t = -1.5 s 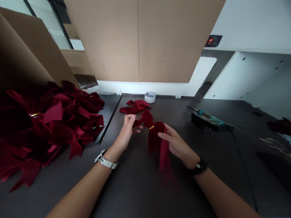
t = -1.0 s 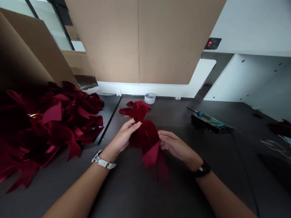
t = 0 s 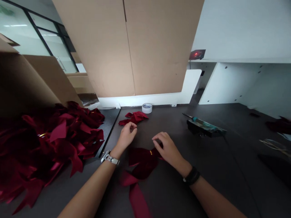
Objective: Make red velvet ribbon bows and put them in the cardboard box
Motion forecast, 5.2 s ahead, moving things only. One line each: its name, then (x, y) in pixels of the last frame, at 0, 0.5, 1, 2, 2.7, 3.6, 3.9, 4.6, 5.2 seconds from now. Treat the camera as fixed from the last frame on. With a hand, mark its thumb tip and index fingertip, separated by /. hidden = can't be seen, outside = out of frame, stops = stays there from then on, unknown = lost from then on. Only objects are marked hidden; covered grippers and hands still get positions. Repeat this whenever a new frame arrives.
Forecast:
short red velvet strip: hidden (137, 116) (139, 125) (149, 138) (149, 146) (151, 140) (151, 140) (153, 140) (156, 138)
left hand: (135, 129)/(137, 128) (137, 119)/(138, 120) (134, 121)/(133, 124) (149, 142)/(146, 140) (149, 141)/(152, 148) (149, 141)/(148, 142) (148, 141)/(148, 142) (150, 141)/(150, 145) (150, 141)/(149, 144)
right hand: (155, 140)/(153, 142) (151, 146)/(150, 150) (154, 142)/(151, 140) (150, 147)/(149, 148) (152, 141)/(155, 144) (152, 141)/(156, 142) (154, 137)/(160, 143) (159, 135)/(153, 145) (153, 140)/(155, 143)

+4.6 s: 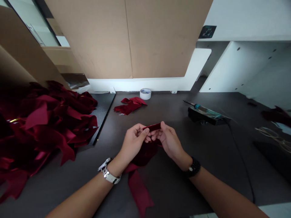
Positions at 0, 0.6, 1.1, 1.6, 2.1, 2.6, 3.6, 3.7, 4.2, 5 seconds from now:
red velvet bow with gold tie: (145, 153) (145, 153) (145, 148) (146, 144) (147, 148) (148, 147) (152, 142) (152, 142) (155, 142) (151, 137)
short red velvet strip: (153, 127) (157, 125) (155, 132) (155, 133) (156, 141) (153, 137) (151, 130) (152, 130) (152, 129) (147, 134)
left hand: (151, 129)/(149, 132) (150, 128)/(149, 132) (143, 142)/(144, 135) (147, 139)/(149, 136) (148, 145)/(150, 140) (153, 148)/(151, 138) (148, 140)/(148, 132) (149, 141)/(149, 133) (150, 141)/(153, 135) (147, 135)/(146, 134)
right hand: (162, 122)/(154, 132) (154, 128)/(155, 130) (154, 135)/(152, 134) (153, 137)/(152, 138) (155, 146)/(152, 143) (151, 144)/(153, 144) (150, 131)/(152, 135) (151, 131)/(153, 135) (152, 133)/(153, 136) (150, 138)/(148, 133)

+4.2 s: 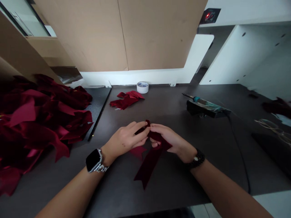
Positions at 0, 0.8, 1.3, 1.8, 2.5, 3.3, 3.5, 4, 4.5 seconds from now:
red velvet bow with gold tie: (151, 137) (146, 132) (146, 133) (145, 130) (146, 129) (145, 132) (145, 132) (144, 131) (142, 132)
short red velvet strip: (148, 124) (143, 129) (143, 130) (142, 130) (144, 129) (144, 130) (143, 130) (139, 126) (141, 129)
left hand: (145, 136)/(149, 130) (143, 130)/(142, 129) (146, 132)/(144, 131) (143, 126)/(140, 129) (148, 129)/(144, 130) (148, 131)/(146, 132) (147, 131)/(145, 133) (143, 125)/(143, 126) (144, 126)/(142, 127)
right hand: (148, 128)/(149, 130) (146, 132)/(144, 128) (145, 132)/(144, 129) (147, 132)/(145, 135) (146, 138)/(143, 141) (146, 132)/(149, 134) (146, 132)/(150, 135) (168, 116)/(163, 118) (146, 131)/(146, 130)

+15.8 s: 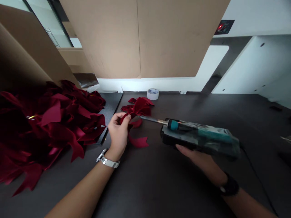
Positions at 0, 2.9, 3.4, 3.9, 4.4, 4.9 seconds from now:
teal and black glue gun: (198, 137) hidden hidden (222, 120) stops
red velvet bow with gold tie: hidden hidden (9, 111) outside (139, 158) (141, 157)
left hand: (127, 115)/(125, 115) (42, 116)/(41, 111) (29, 115)/(21, 113) (9, 113)/(14, 101) (149, 139)/(146, 138) (140, 108)/(140, 108)

